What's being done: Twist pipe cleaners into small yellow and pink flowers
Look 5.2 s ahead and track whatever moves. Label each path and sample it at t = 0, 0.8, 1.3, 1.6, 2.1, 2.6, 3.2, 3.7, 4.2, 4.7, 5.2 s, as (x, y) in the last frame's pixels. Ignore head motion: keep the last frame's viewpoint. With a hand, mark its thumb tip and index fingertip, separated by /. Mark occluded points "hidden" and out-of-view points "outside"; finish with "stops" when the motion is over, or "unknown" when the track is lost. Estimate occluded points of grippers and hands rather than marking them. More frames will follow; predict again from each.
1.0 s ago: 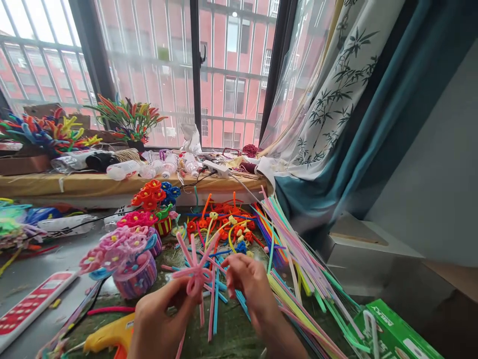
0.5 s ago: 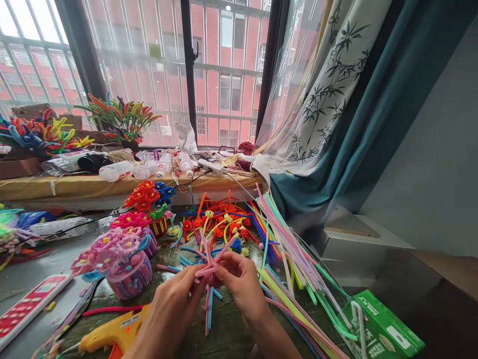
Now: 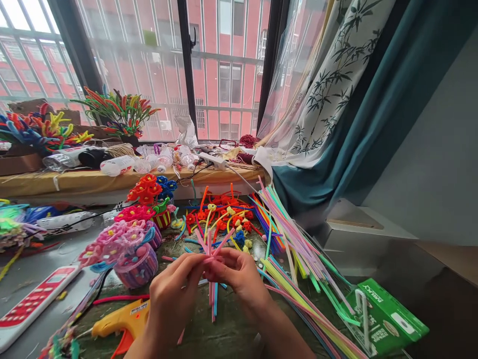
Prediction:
pink pipe cleaner flower: (210, 258) (210, 262) (210, 261) (215, 258) (221, 260) (218, 260) (217, 260) (221, 266) (222, 262) (219, 264) (220, 267)
left hand: (203, 263)/(208, 265) (204, 262)/(204, 271) (211, 263)/(207, 278) (218, 261)/(218, 268) (226, 262)/(223, 267) (221, 261)/(218, 273) (219, 259)/(215, 276) (222, 271)/(221, 273) (217, 271)/(220, 273) (220, 269)/(221, 269) (210, 292)/(225, 277)
right hand: (211, 264)/(210, 258) (208, 273)/(213, 263) (208, 265)/(212, 263) (215, 262)/(216, 257) (220, 263)/(224, 248) (218, 264)/(221, 243) (215, 269)/(218, 244) (221, 268)/(222, 238) (223, 264)/(222, 242) (223, 268)/(214, 256) (220, 270)/(218, 243)

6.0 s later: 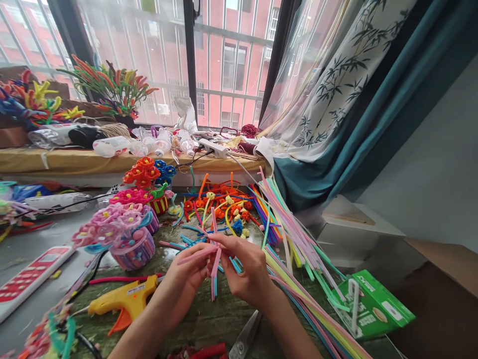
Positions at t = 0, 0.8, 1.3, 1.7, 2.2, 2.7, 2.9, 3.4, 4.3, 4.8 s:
left hand: (214, 251)/(217, 251) (224, 251)/(223, 257) (227, 259)/(223, 264) (225, 258)/(222, 268) (224, 255)/(223, 258) (223, 257)/(225, 253) (223, 258)/(226, 254) (215, 253)/(212, 251) (220, 251)/(222, 254) (217, 252)/(216, 260)
right hand: (223, 257)/(207, 237) (223, 247)/(222, 221) (221, 245)/(218, 226) (222, 245)/(216, 229) (226, 238)/(220, 233) (219, 254)/(224, 259) (220, 255)/(221, 259) (222, 257)/(220, 262) (214, 263)/(218, 269) (217, 257)/(219, 263)

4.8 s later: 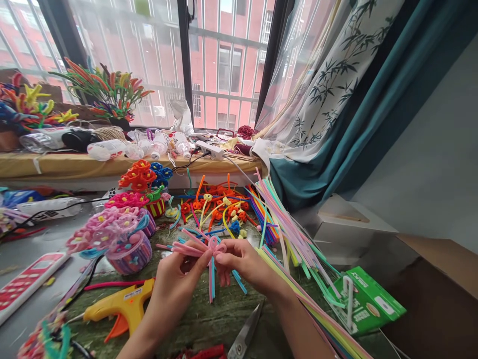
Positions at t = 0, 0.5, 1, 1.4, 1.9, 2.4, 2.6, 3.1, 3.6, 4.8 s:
left hand: (214, 254)/(213, 262) (216, 255)/(211, 263) (211, 257)/(213, 254) (223, 265)/(214, 276) (213, 256)/(203, 267) (215, 255)/(209, 262) (215, 254)/(207, 265) (214, 248)/(217, 254) (211, 251)/(209, 262) (213, 252)/(207, 263)
right hand: (214, 258)/(216, 265) (216, 254)/(216, 256) (217, 248)/(216, 254) (218, 247)/(218, 253) (220, 244)/(216, 248) (216, 250)/(218, 250) (215, 251)/(218, 249) (215, 250)/(217, 245) (212, 254)/(214, 249) (212, 268)/(212, 270)

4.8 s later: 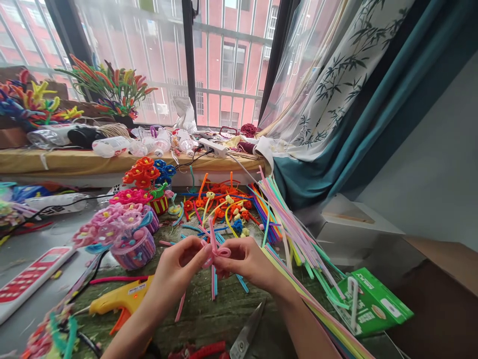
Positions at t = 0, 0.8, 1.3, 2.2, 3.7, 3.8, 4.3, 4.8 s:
left hand: (216, 249)/(210, 260) (218, 253)/(211, 262) (215, 258)/(214, 265) (211, 245)/(208, 257) (212, 248)/(209, 257) (211, 250)/(208, 256) (210, 259)/(210, 263) (218, 256)/(217, 262)
right hand: (215, 265)/(215, 267) (211, 262)/(221, 272) (214, 266)/(219, 278) (215, 254)/(212, 263) (214, 256)/(211, 264) (214, 257)/(211, 266) (216, 259)/(224, 275) (221, 248)/(223, 260)

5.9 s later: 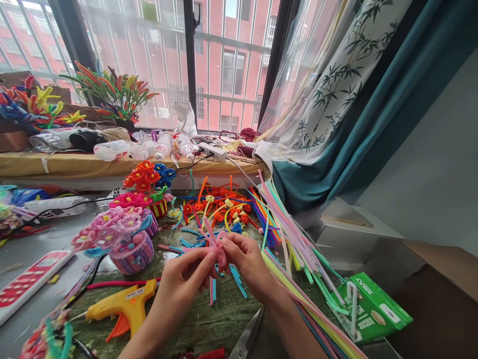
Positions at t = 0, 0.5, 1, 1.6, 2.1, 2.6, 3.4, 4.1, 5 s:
pink pipe cleaner flower: (217, 250) (214, 250) (214, 249) (211, 257) (211, 258) (211, 254) (208, 251) (215, 258) (213, 254)
left hand: (219, 258)/(221, 266) (209, 254)/(204, 261) (207, 257)/(210, 252) (213, 266)/(204, 281) (209, 266)/(198, 283) (211, 255)/(203, 267) (213, 254)/(211, 257) (211, 265)/(214, 260) (210, 252)/(211, 257)
right hand: (222, 241)/(221, 256) (215, 250)/(213, 252) (213, 262)/(211, 253) (211, 267)/(207, 264) (217, 254)/(212, 263) (214, 258)/(214, 242) (211, 261)/(213, 252) (218, 268)/(220, 281) (215, 258)/(214, 255)

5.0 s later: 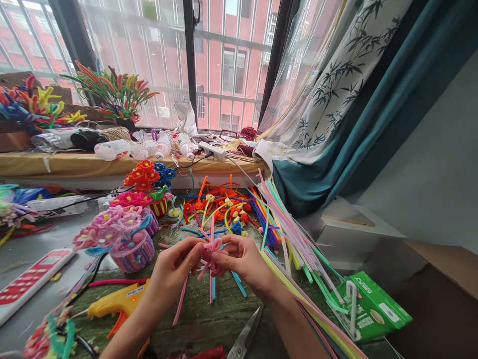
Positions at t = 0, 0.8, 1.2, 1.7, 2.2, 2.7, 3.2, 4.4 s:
left hand: (209, 251)/(210, 257) (208, 252)/(203, 264) (210, 257)/(202, 265) (208, 252)/(203, 258) (215, 257)/(216, 267) (215, 263)/(213, 266) (214, 258)/(208, 269) (213, 252)/(199, 277)
right hand: (214, 258)/(213, 255) (218, 247)/(219, 253) (216, 253)/(219, 256) (213, 261)/(220, 259) (207, 271)/(219, 269) (213, 266)/(223, 261) (208, 267)/(211, 270) (211, 260)/(215, 273)

